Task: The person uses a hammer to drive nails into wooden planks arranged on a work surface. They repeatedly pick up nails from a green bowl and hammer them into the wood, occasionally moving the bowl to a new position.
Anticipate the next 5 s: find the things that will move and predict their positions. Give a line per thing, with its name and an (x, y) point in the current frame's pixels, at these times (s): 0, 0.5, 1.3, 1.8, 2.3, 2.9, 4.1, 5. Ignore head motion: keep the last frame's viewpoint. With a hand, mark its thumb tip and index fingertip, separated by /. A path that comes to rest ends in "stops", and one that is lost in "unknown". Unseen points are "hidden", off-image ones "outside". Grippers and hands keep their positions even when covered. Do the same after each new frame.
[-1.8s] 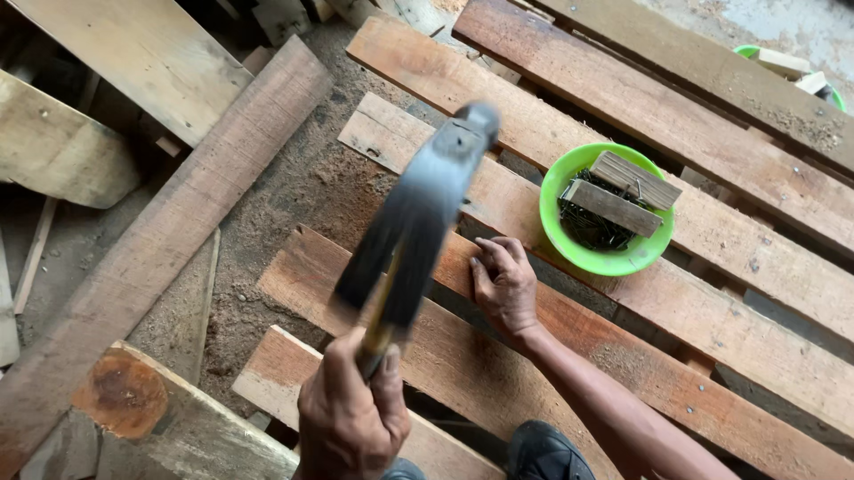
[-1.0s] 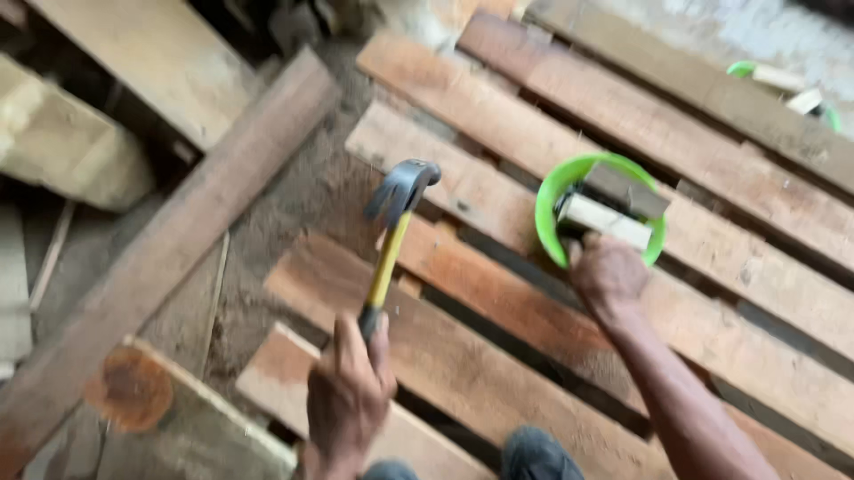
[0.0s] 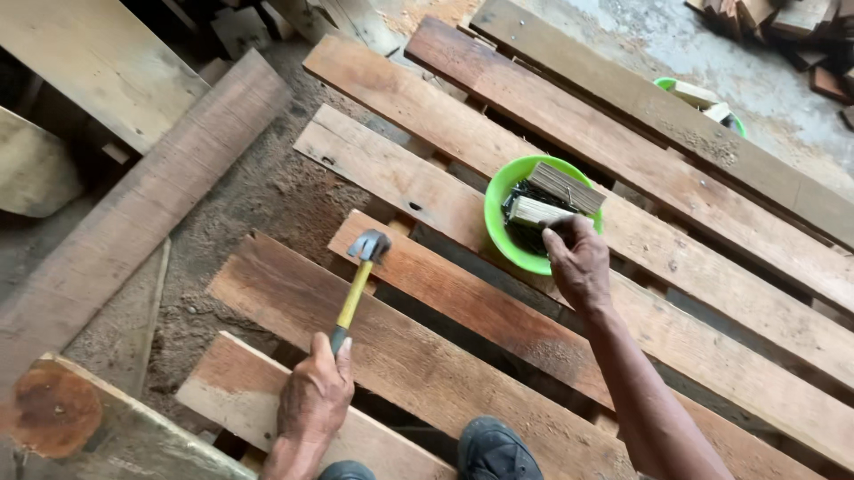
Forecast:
yellow-handled claw hammer: (356, 289) (358, 289) (408, 211) (405, 226) (400, 214) (397, 172) (358, 237) (413, 180)
steel nail: (547, 224) (435, 182) (434, 189) (433, 194) (430, 190) (426, 185) hidden hidden
left hand: (351, 344)/(332, 359) (353, 344)/(334, 358) (388, 277)/(371, 293) (385, 283)/(371, 298) (375, 268)/(364, 281) (391, 248)/(367, 246) (350, 297)/(343, 313) (398, 237)/(382, 250)
right hand: (547, 231)/(546, 230) (434, 190)/(433, 186) (430, 202)/(423, 191) (428, 209)/(428, 201) (453, 269)/(453, 257) (529, 243)/(550, 254) (448, 175)/(448, 170) (435, 174)/(434, 174)

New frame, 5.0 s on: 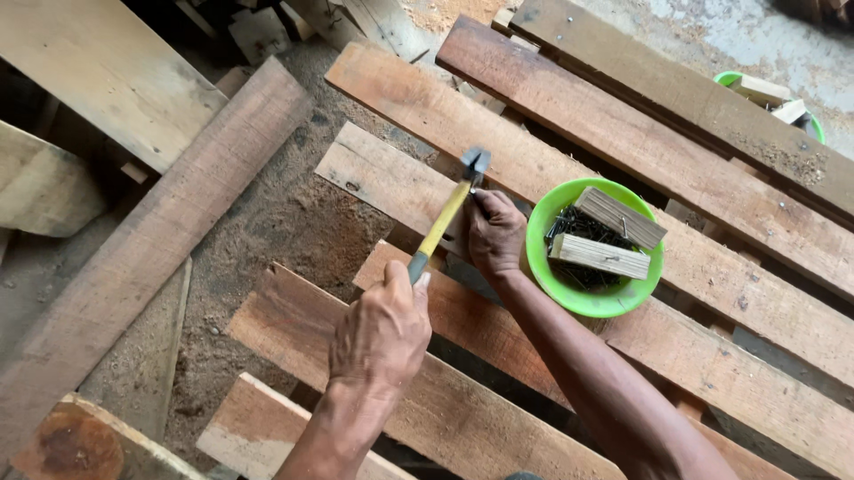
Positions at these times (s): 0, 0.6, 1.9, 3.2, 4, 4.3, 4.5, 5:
yellow-handled claw hammer: (446, 217) (475, 211) (443, 237) (474, 167) (530, 143) (524, 142) (523, 141) (513, 140)
round green bowl of nails: (595, 247) (595, 247) (595, 247) (679, 204) (695, 183) stops
pale wooden block: (600, 256) (600, 256) (600, 256) (600, 256) (744, 175) (747, 174) (720, 174) (720, 174)
left hand: (429, 285)/(410, 297) (461, 289)/(436, 286) (426, 298)/(400, 286) (451, 214)/(422, 221) (509, 182)/(484, 194) (506, 181)/(483, 198) (505, 181)/(481, 199) (492, 180)/(474, 198)
right hand: (467, 195)/(465, 195) (494, 333)/(491, 319) (489, 334)/(492, 322) (739, 224)/(741, 215) (653, 182)/(654, 197) (666, 173)/(661, 179) (691, 167)/(693, 169) (707, 170)/(700, 158)

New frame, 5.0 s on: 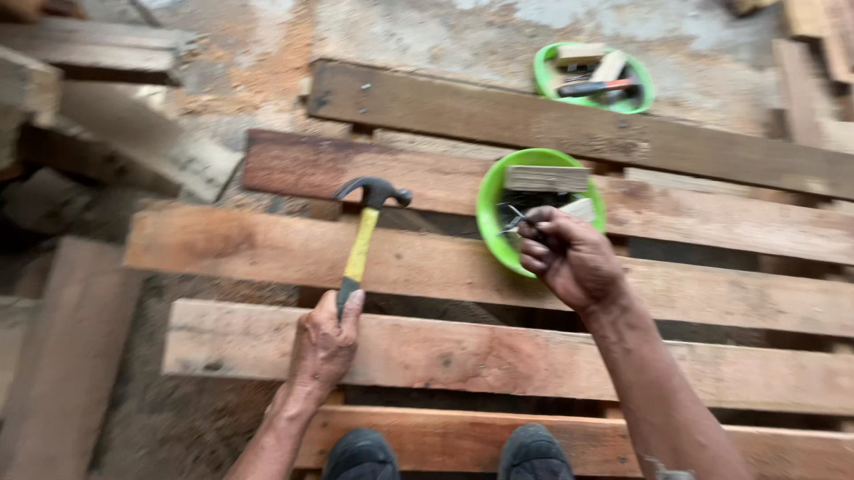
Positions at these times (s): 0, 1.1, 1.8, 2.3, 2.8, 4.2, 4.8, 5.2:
yellow-handled claw hammer: (362, 241) (302, 317) (271, 327) (286, 309) (308, 319) (303, 327) (294, 281) (310, 273)
steel nail: (519, 215) (352, 261) (349, 263) (347, 264) hidden hidden hidden hidden
steel nail: hidden hidden hidden (428, 260) (426, 264) (424, 234) (350, 225) (350, 232)
left hand: (356, 296)/(348, 315) (293, 391)/(277, 394) (272, 399)/(255, 394) (281, 384)/(275, 388) (291, 387)/(281, 402) (301, 388)/(265, 373) (286, 356)/(262, 371) (299, 348)/(269, 346)
right hand: (541, 228)/(530, 218) (346, 267)/(339, 262) (358, 264)/(348, 235) (413, 244)/(422, 221) (423, 260)/(426, 255) (424, 230)/(429, 234) (352, 231)/(351, 226) (355, 237)/(353, 231)

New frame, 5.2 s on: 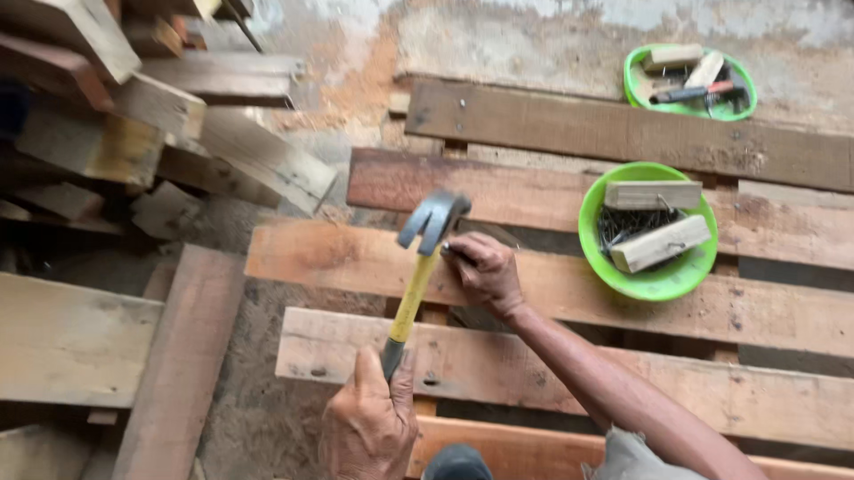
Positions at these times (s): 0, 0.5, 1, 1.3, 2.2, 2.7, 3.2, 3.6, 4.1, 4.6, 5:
yellow-handled claw hammer: (415, 291) (425, 289) (408, 287) (327, 312) (415, 301) (414, 300) (411, 299) (388, 293) (424, 224) stops
steel nail: hidden hidden hidden hidden hidden hidden hidden (469, 176) (458, 191) (458, 196) (457, 200)
left hand: (410, 364)/(378, 361) (420, 365)/(402, 377) (397, 346)/(387, 358) (384, 375)/(375, 377) (408, 358)/(386, 369) (413, 355)/(395, 364) (412, 354)/(394, 368) (397, 353)/(382, 373) (424, 290)/(393, 300) (427, 290)/(404, 307) (414, 290)/(405, 305)
right hand: (448, 253)/(446, 248) (474, 256)/(470, 236) (489, 262)/(486, 237) (486, 270)/(483, 250) (645, 216)/(642, 217) (655, 218)/(649, 209) (637, 242)/(657, 232) (464, 184)/(464, 186) (458, 195)/(457, 193) (459, 196)/(459, 194) (511, 212)/(506, 201)

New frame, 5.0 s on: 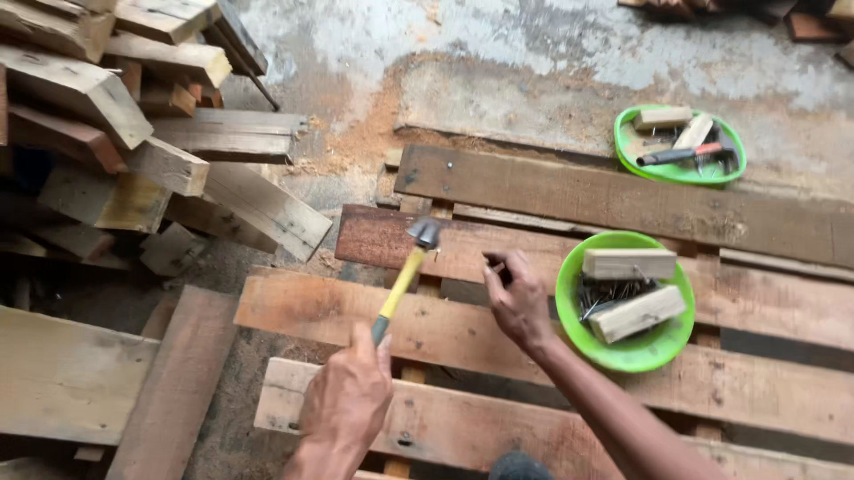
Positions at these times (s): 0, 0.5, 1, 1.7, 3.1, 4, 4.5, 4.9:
yellow-handled claw hammer: (403, 280) (388, 266) (424, 264) (405, 287) (418, 247) (401, 177) (338, 178) (375, 182)
steel nail: hidden hidden hidden (513, 247) hidden (432, 228) stops
left hand: (383, 346)/(374, 359) (372, 337)/(344, 337) (405, 333)/(381, 342) (398, 343)/(367, 333) (405, 313)/(380, 334) (399, 283)/(374, 288) (369, 288)/(336, 280) (377, 279)/(352, 268)
right hand: (487, 268)/(483, 257) (582, 294)/(598, 293) (590, 282)/(597, 284) (529, 242)/(528, 239) (442, 223)/(434, 206) (470, 292)/(479, 266) (467, 284)/(476, 257) (465, 284)/(475, 257)

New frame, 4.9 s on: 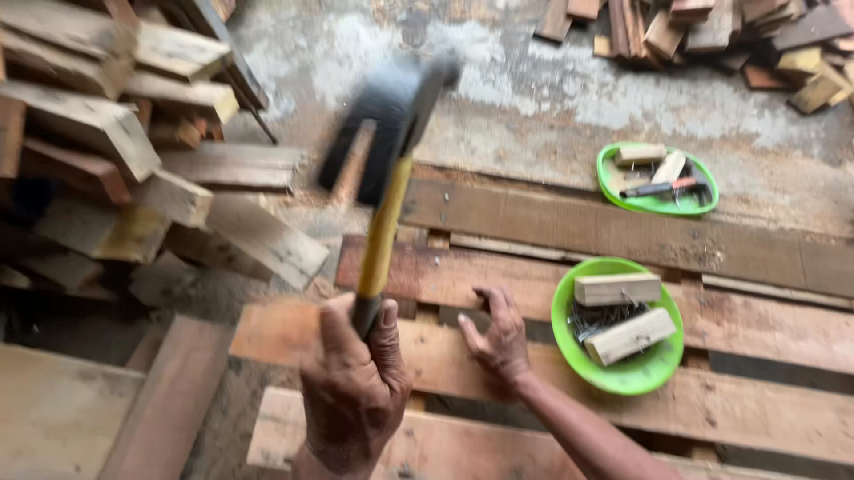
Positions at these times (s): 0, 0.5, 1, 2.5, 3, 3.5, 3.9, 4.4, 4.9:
yellow-handled claw hammer: (386, 220) (413, 290) (408, 278) hidden hidden (816, 413) outside outside outside
round green bowl of nails: (617, 325) (617, 325) (617, 325) (593, 310) (666, 357) outside outside stops
left hand: (386, 312)/(362, 302) (406, 352)/(378, 344) (396, 334)/(378, 336) unknown
right hand: (464, 318)/(474, 291) (465, 322)/(475, 295) (462, 322)/(471, 298) (639, 342)/(652, 346) (714, 391)/(717, 383) outside outside outside outside

